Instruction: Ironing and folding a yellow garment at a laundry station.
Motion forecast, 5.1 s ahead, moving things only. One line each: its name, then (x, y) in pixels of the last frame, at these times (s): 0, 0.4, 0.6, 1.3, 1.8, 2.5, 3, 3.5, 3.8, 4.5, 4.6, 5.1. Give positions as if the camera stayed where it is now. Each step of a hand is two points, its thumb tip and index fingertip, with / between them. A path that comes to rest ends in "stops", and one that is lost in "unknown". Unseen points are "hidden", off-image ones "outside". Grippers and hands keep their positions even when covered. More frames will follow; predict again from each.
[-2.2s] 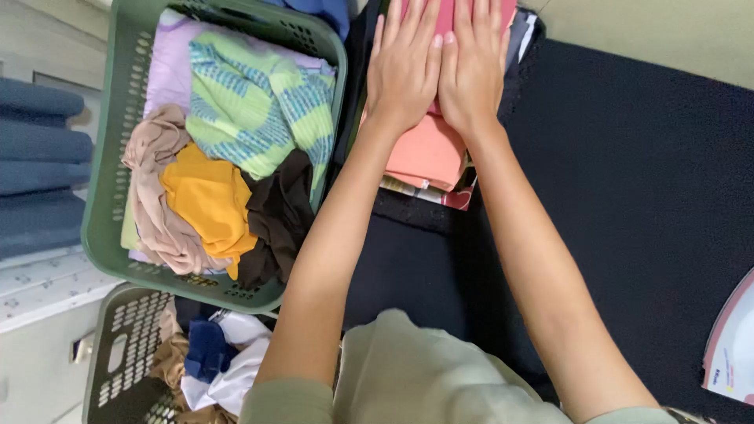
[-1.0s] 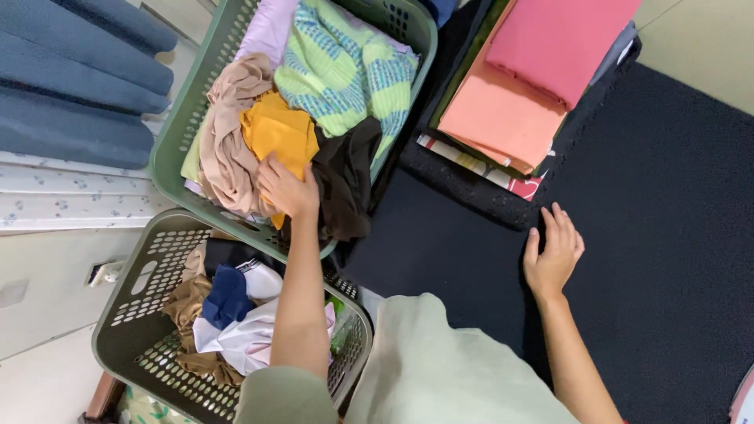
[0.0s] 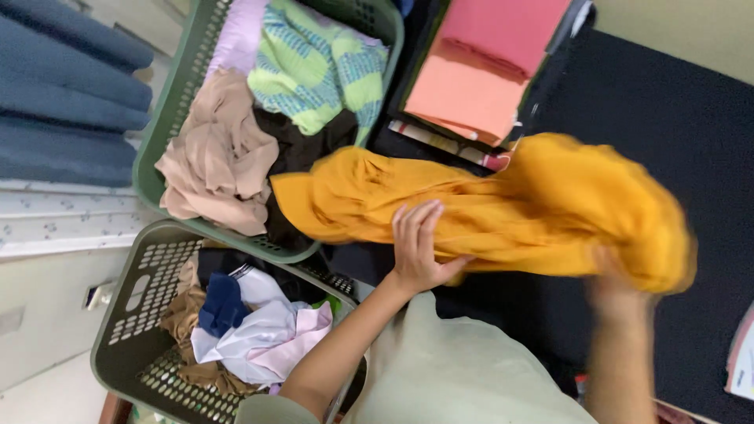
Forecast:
yellow ruffled garment: (495, 212) (736, 213) (748, 212) (727, 214) (691, 198) (741, 215) outside outside outside outside outside outside
pink and white iron: (742, 359) (742, 359) outside outside stops
left hand: (471, 255)/(436, 208) (529, 267)/(533, 235) (542, 304)/(553, 260) (569, 267)/(570, 242) (587, 219)/(584, 213) (618, 242)/(612, 239) (636, 256)/(636, 251) (638, 254)/(639, 249) (631, 262)/(634, 251) (572, 240)/(611, 217) (565, 224)/(605, 200) (544, 177)/(568, 150)
right hand: (599, 238)/(620, 204) outside outside (692, 275)/(694, 267) (612, 227)/(614, 224) (737, 273)/(746, 268) outside outside outside (606, 265)/(632, 243) (616, 254)/(635, 242) (717, 332)/outside

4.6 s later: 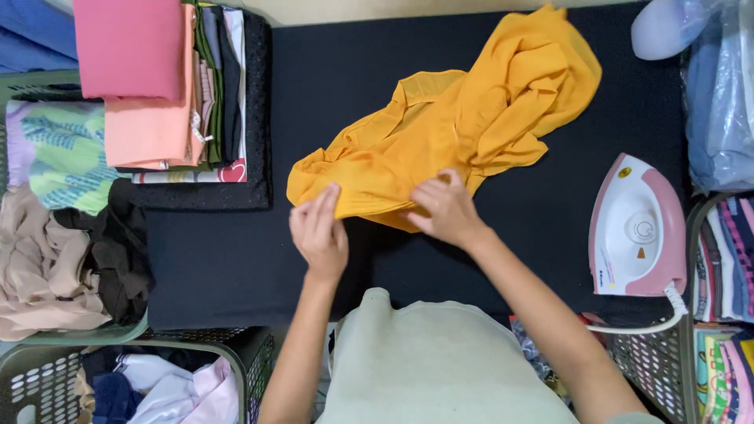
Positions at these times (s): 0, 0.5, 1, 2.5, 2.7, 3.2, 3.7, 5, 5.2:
yellow ruffled garment: (445, 132) (427, 189) (414, 181) (493, 140) (458, 175) (464, 174) (483, 165) (475, 26) outside
left hand: (330, 216)/(333, 186) (282, 191)/(279, 164) (257, 154)/(250, 132) (267, 148)/(250, 134) (331, 235)/(338, 219) (347, 207)/(317, 184) (430, 185)/(424, 165) unknown
right hand: (410, 216)/(414, 201) (516, 242)/(527, 195) (397, 234)/(410, 202) (666, 162)/(678, 149) (565, 243)/(572, 214) (427, 257)/(448, 216) (465, 166)/(472, 140) unknown

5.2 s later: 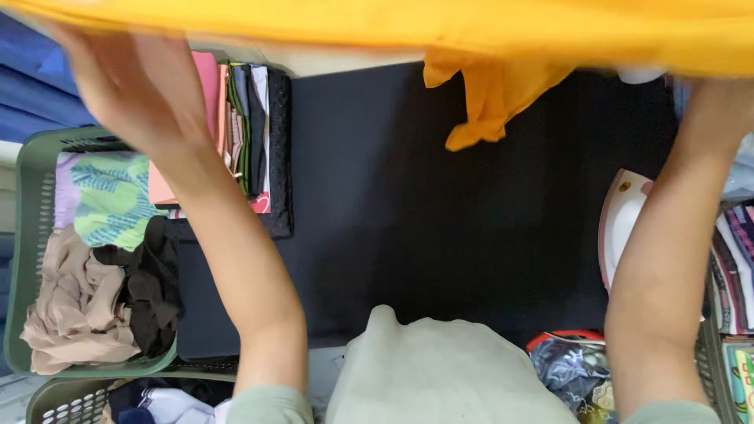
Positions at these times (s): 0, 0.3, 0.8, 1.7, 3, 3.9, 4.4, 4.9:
yellow ruffled garment: (459, 35) (485, 129) (486, 140) (456, 139) (492, 172) (457, 209) (459, 135) (446, 90)
translucent spray bottle with blue nozzle: (642, 75) (642, 75) (642, 75) (605, 110) (564, 287) (505, 130) (611, 76) (648, 123)
pink and white iron: (622, 224) (622, 224) (657, 224) (655, 212) stops
left hand: (99, 76)/(100, 14) (304, 208)/(327, 202) (360, 209)/(334, 206) (354, 219)/(337, 217) (381, 298)/(385, 284) (338, 276)/(318, 261) (262, 163)/(264, 144) (344, 208)/(342, 182)
right hand: (706, 41)/(698, 23) (658, 134)/(651, 129) (676, 214)/(701, 199) (636, 98)/(645, 81) (564, 265)/(562, 252) (474, 131)/(470, 110) (611, 11)/(612, 2) (687, 43)/(688, 42)

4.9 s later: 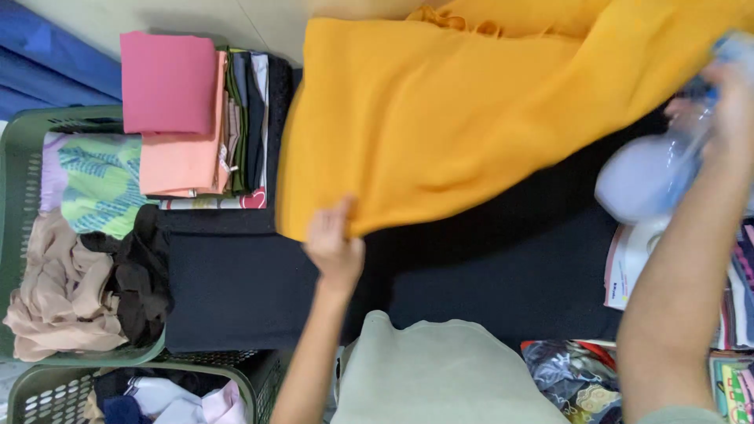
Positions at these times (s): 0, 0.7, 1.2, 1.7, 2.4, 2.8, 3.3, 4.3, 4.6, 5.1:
yellow ruffled garment: (459, 106) (476, 143) (476, 145) (475, 150) (496, 147) (494, 161) (496, 160) (488, 146) (487, 150) (483, 154)
translucent spray bottle with blue nozzle: (662, 159) (519, 307) (578, 279) (589, 264) (525, 247) (635, 269) (739, 139) (702, 131) stops
left hand: (347, 227)/(348, 202) (351, 209)/(326, 200) (365, 202)/(347, 202) (366, 240)/(367, 233) (423, 278)/(422, 263) (328, 205)/(324, 202) (351, 231)/(342, 229) (411, 241)/(410, 230) (377, 223)/(377, 208) (329, 242)/(312, 237)
right hand: (707, 76)/(707, 73) (515, 269)/(516, 266) (574, 242)/(579, 232) (598, 219)/(606, 207) (487, 219)/(487, 214) (630, 234)/(638, 219) outside (451, 249)/(445, 237) (455, 244)/(444, 238) (505, 196)/(516, 201)

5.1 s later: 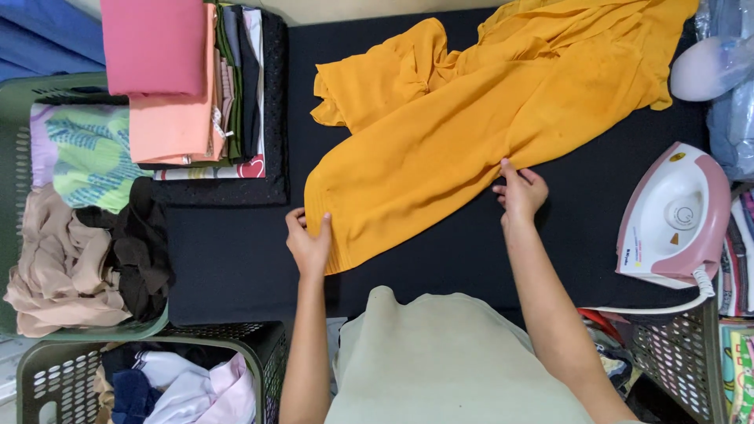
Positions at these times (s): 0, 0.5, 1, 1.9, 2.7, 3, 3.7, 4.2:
yellow ruffled garment: (483, 118) (487, 121) (475, 149) (414, 7) (472, 118) (472, 121) (466, 128) (480, 128)
pink and white iron: (677, 217) (677, 217) (677, 217) (677, 217) (677, 217) (677, 217) (685, 235) (709, 241)
left hand: (325, 213)/(307, 209) (334, 200)/(335, 187) (262, 223)/(286, 199) unknown
right hand: (506, 162)/(517, 167) (616, 128)/(611, 100) (564, 225)/(563, 216) outside (630, 167)/(644, 152) (605, 205)/(640, 191) (698, 241)/(718, 216) (645, 131)/(664, 111)

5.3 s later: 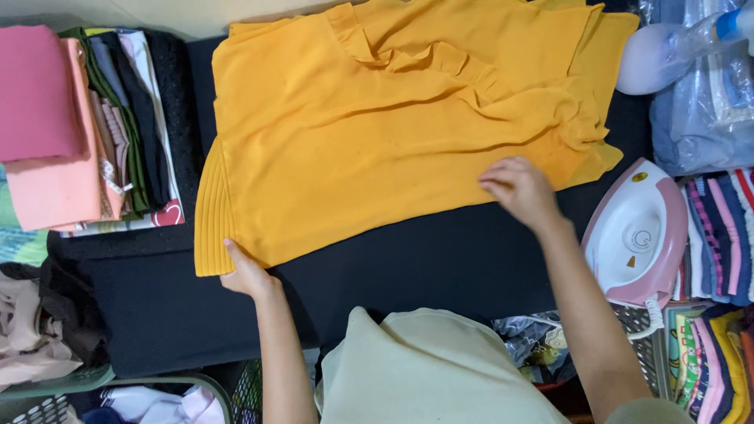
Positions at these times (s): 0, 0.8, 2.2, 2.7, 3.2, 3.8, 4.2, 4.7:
yellow ruffled garment: (401, 124) (386, 137) (383, 150) (396, 92) (361, 49) (420, 117) (419, 125) (416, 128)
left hand: (227, 242)/(224, 239) (223, 241)/(220, 236) (176, 249)/(184, 232) (151, 95)/(158, 69) (60, 125)/(75, 82) (244, 229)/(242, 217) (250, 233)/(231, 235) (240, 228)/(243, 226)
right hand: (487, 182)/(489, 175) (467, 194)/(470, 191) (550, 221)/(555, 214) (636, 59)/(631, 49) (676, 70)/(669, 40) (575, 184)/(565, 163) (432, 214)/(444, 183) (371, 235)/(371, 226)

